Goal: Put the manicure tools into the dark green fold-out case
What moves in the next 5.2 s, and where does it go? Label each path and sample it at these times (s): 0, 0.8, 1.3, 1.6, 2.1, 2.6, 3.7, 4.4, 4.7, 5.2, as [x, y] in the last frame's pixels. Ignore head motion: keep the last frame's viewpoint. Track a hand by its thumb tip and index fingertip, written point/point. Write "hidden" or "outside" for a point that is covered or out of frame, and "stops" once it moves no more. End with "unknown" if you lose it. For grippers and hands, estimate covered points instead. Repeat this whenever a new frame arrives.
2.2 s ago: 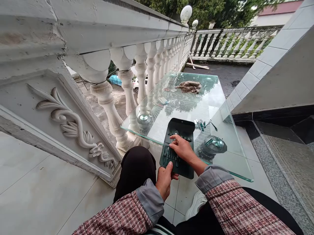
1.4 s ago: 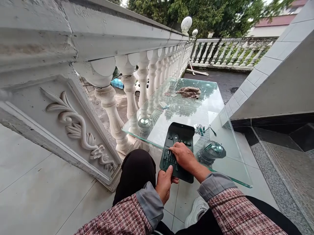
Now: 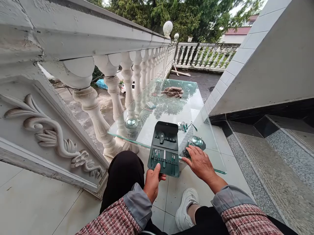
thin dark manicure pick: hidden [184, 156] [182, 157] hidden hidden hidden hidden [166, 153] [168, 153] [165, 154]
right hand: [183, 158]/[185, 149] [182, 160]/[182, 151] [186, 157]/[181, 154] [174, 158]/[167, 153] [163, 164]/[156, 160] [168, 159]/[164, 159] [168, 161]/[168, 164] [174, 151]/[170, 152] [175, 149]/[170, 152] [171, 150]/[166, 153]

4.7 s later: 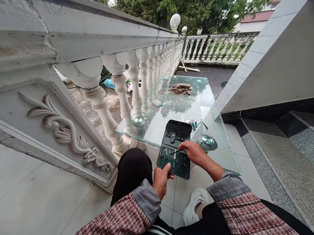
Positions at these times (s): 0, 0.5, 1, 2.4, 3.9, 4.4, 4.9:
slim green-handled steel manicure tool: hidden hidden hidden hidden [197, 154] [186, 148] [182, 149]
right hand: [183, 147]/[179, 150] [180, 148]/[174, 151] [174, 146]/[170, 148] [192, 145]/[186, 142] [203, 159]/[194, 149] [183, 150]/[181, 144] [181, 148]/[179, 144]

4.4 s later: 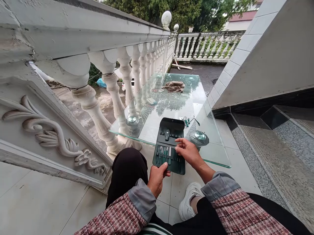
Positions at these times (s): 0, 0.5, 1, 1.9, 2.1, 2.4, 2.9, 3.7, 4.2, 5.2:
slim green-handled steel manicure tool: [179, 145] [175, 146] [172, 152] [172, 155] [171, 156] [172, 155] [172, 153] [173, 153] [174, 154] hidden
slim green-handled steel manicure tool: hidden hidden hidden hidden hidden hidden hidden hidden [193, 137] [181, 147]
left hand: [169, 162]/[167, 164] [169, 162]/[168, 164] [168, 162]/[167, 164] [168, 162]/[168, 164] [169, 162]/[168, 163] [169, 163]/[167, 163] [169, 161]/[168, 163] [172, 162]/[169, 166] [166, 158]/[170, 164] [175, 166]/[172, 167]
right hand: [176, 148]/[174, 142] [174, 146]/[172, 141] [174, 147]/[171, 148] [172, 156]/[170, 153] [171, 158]/[169, 155] [175, 153]/[172, 147] [193, 142]/[190, 139] [193, 139]/[192, 140] [195, 140]/[192, 139] [180, 144]/[179, 143]

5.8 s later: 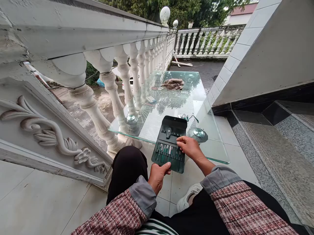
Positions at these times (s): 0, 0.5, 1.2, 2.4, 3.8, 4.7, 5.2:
slim green-handled steel manicure tool: [177, 148] [174, 149] [174, 150] [173, 151] [172, 152] hidden hidden
thin steel manicure tool: hidden hidden hidden hidden [206, 136] [196, 141] [188, 146]
right hand: [178, 143]/[176, 141] [176, 145]/[174, 146] [181, 144]/[175, 145] [179, 144]/[173, 145] [207, 136]/[208, 138] unknown

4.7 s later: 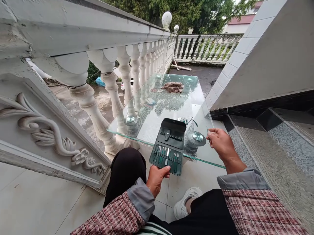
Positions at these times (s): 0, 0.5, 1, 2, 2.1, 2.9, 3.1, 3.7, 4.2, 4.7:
thin steel manicure tool: [195, 145] [188, 150] [183, 152] [181, 153] [181, 153] [181, 154] [181, 154] [179, 158] stops

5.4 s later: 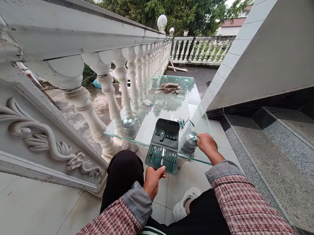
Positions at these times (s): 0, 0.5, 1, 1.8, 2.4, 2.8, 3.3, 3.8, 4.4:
thin green manicure tool: [197, 136] [203, 140] [200, 138] [172, 148] [170, 150] [169, 153] [170, 153] stops
right hand: [198, 138]/[195, 136] [205, 143]/[203, 141] [200, 137]/[197, 133] [172, 147]/[171, 142] [172, 148]/[170, 144] [173, 148]/[170, 145] [172, 148]/[170, 146] stops

